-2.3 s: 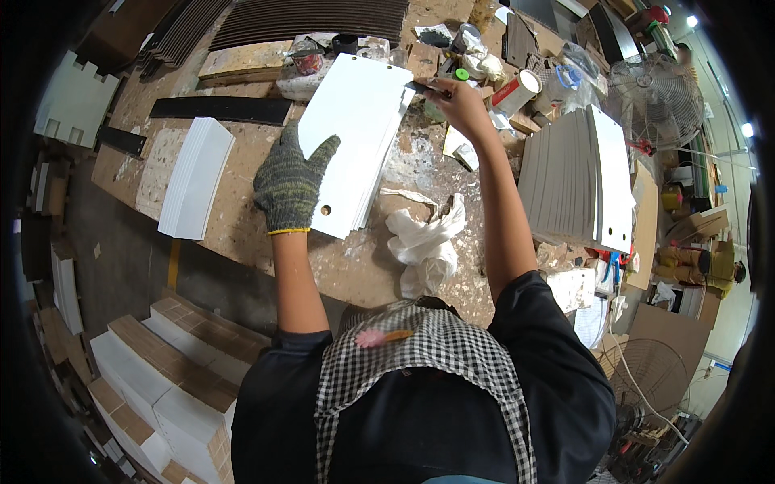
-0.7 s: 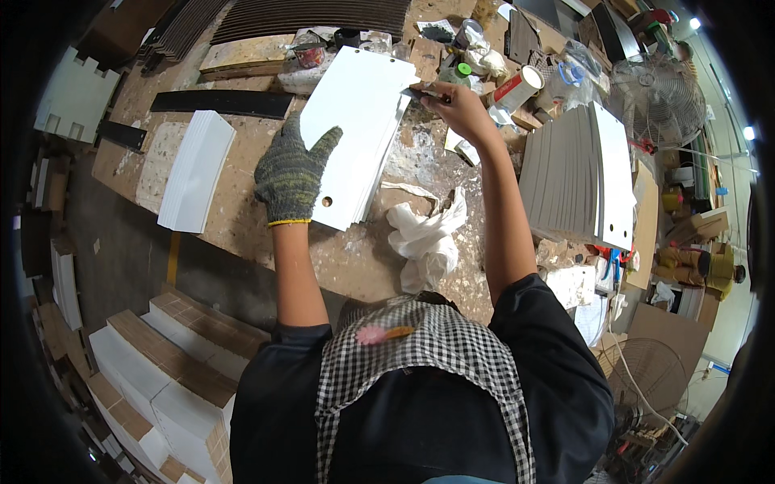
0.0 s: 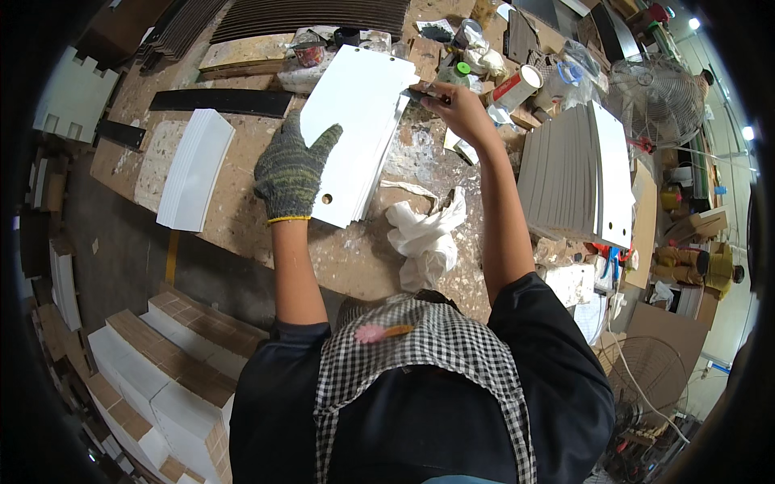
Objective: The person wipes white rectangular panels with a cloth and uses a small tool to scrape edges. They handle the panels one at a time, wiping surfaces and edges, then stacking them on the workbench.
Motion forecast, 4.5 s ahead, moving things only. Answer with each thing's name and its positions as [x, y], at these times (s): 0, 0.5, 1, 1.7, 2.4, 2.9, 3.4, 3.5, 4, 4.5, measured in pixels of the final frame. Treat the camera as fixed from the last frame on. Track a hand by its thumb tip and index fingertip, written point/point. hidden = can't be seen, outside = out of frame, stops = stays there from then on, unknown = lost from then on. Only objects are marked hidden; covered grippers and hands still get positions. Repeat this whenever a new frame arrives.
small dark scraper blade: [429, 93] [428, 96] [427, 101] [425, 111] [425, 108] [420, 118] [415, 123] [413, 128] [418, 122] [418, 115]
right hand: [419, 103]/[419, 89] [420, 103]/[419, 92] [417, 110]/[415, 101] [417, 118]/[416, 105] [421, 113]/[418, 99] [413, 124]/[412, 117] [410, 132]/[404, 119] [411, 136]/[404, 122] [414, 127]/[407, 112] [417, 123]/[408, 106]

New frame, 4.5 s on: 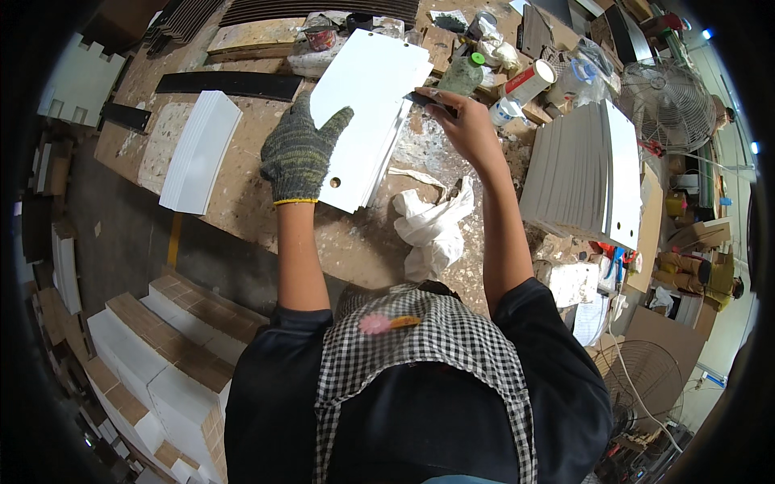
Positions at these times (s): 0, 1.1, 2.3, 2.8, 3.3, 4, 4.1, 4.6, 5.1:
small dark scraper blade: [431, 103] [425, 113] [421, 125] [418, 130] [416, 127] [407, 153] [409, 146] [405, 156] [409, 154]
right hand: [429, 110]/[421, 93] [423, 122]/[414, 107] [418, 130]/[410, 116] [417, 134]/[406, 119] [414, 134]/[404, 117] [405, 159]/[398, 142] [406, 155]/[400, 137] [405, 162]/[396, 145] [410, 162]/[400, 144]

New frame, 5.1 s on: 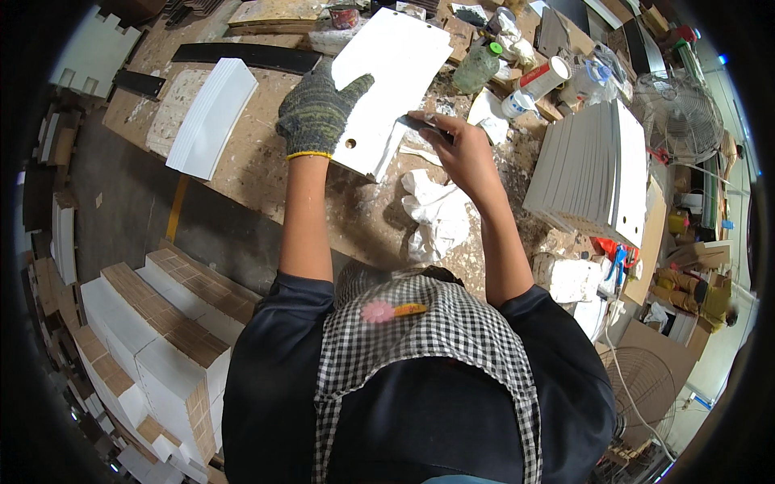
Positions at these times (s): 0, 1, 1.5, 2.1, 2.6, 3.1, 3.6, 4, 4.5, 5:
small dark scraper blade: [424, 127] [427, 123] [419, 133] [417, 139] [421, 133] [428, 131] [420, 130] [416, 138] [409, 152] [414, 144]
right hand: [424, 135]/[416, 117] [426, 131]/[418, 113] [419, 139]/[409, 124] [417, 145]/[409, 128] [422, 143]/[414, 126] [425, 140]/[419, 122] [421, 142]/[414, 124] [416, 145]/[409, 126] [408, 158]/[397, 139] [418, 152]/[409, 134]

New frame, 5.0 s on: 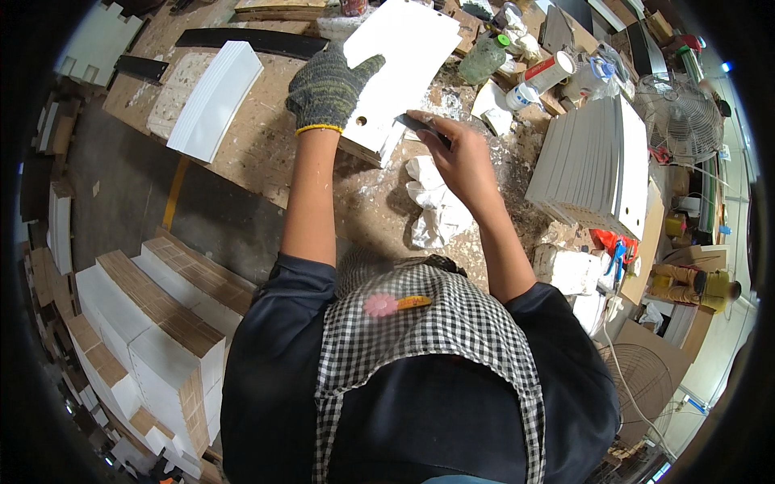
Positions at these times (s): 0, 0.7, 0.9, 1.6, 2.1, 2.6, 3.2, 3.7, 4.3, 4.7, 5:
small dark scraper blade: [423, 127] [419, 132] [418, 134] [408, 150] [413, 139] [414, 139] [417, 135] [416, 140] [564, 260] [567, 276] [567, 276]
white cloth: [436, 204] [436, 204] [436, 204] [436, 204] [436, 204] [436, 204] [436, 204] [436, 204] [436, 204] [436, 204] [451, 177]
left hand: [382, 63]/[337, 52] [382, 64]/[335, 53] [383, 63]/[336, 54] [383, 64]/[336, 47] [383, 65]/[337, 46] [384, 65]/[335, 46] [381, 62]/[337, 54] [380, 65]/[334, 46] [375, 62]/[328, 44] [368, 59]/[326, 41] [322, 73]/[300, 62]
right hand: [426, 135]/[418, 117] [420, 142]/[412, 121] [419, 140]/[411, 122] [410, 155]/[401, 136] [416, 146]/[407, 126] [416, 146]/[407, 125] [417, 146]/[409, 126] [425, 148]/[417, 128] [561, 269]/[567, 262] [508, 225]/[527, 211] [456, 195]/[464, 184]

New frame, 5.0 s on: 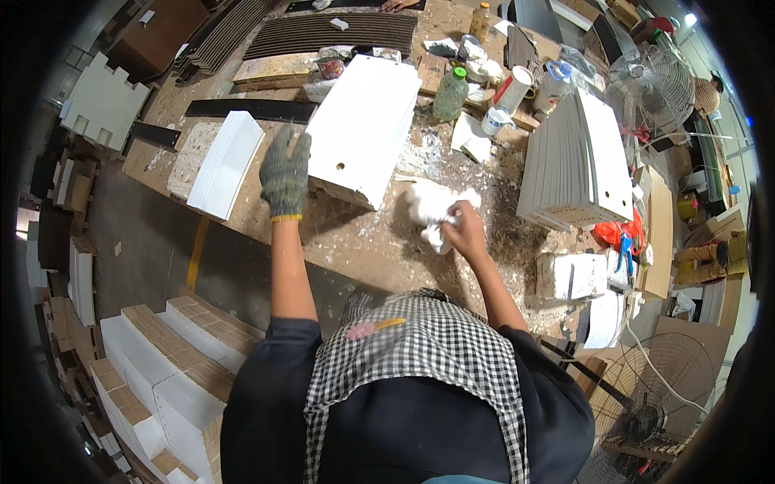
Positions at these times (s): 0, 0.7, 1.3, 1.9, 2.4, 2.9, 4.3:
white cloth: [436, 208] [418, 75] [401, 276] [461, 261] [462, 259] [460, 260] [435, 283]
stack of narrow white panels: [225, 163] [225, 163] [225, 163] [231, 163] [277, 207] [288, 215] [293, 224]
left hand: [306, 135]/[288, 128] [297, 156]/[293, 146] [285, 154]/[265, 144] [227, 197]/[203, 182] [253, 234]/[260, 227] [278, 240]/[253, 221] [416, 290]/[393, 224]
right hand: [446, 224]/[451, 213] [425, 42]/[430, 46] [425, 249]/[420, 238] [459, 266]/[464, 258] [458, 266]/[465, 256] [459, 265]/[464, 254] [445, 251]/[434, 251]

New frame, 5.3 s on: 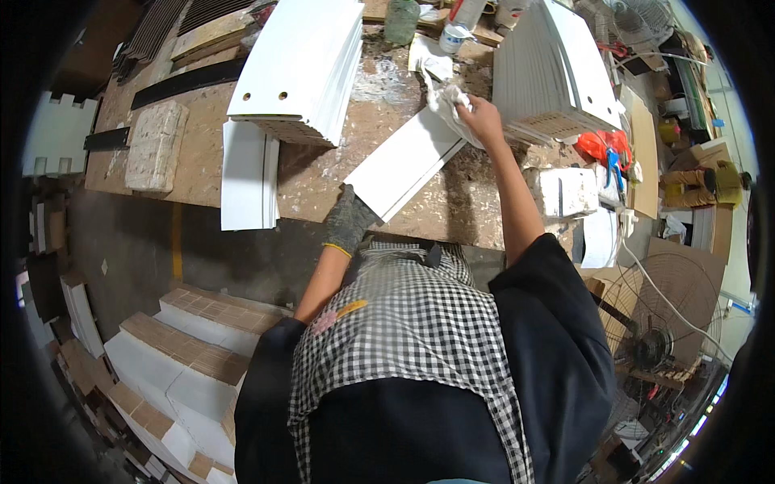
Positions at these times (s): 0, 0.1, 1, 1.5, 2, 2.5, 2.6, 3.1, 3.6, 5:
white cloth: [452, 109] [440, 105] [350, 163] [492, 96] [371, 165] [398, 142] [361, 189] [417, 164] [463, 133] [443, 191]
white rectangular panel: [406, 163] [401, 166] [419, 127] [404, 165] [414, 157] [381, 191] [411, 160] [421, 141] [380, 182] [292, 52]
left hand: [354, 186]/[365, 182] [347, 184]/[363, 178] [370, 200]/[360, 185] [391, 215]/[395, 193] [338, 190]/[357, 179] [335, 193]/[355, 184] [335, 196]/[353, 185] [367, 200]/[354, 195] [336, 204]/[332, 195] [235, 217]/[208, 208]
right hand: [453, 108]/[454, 111] [449, 100]/[455, 102] [372, 189]/[375, 163] [516, 80]/[504, 81] [368, 195]/[360, 175] [377, 162]/[375, 140] [362, 226]/[348, 211] [427, 183]/[422, 157] [490, 125]/[487, 118] [448, 212]/[449, 198]

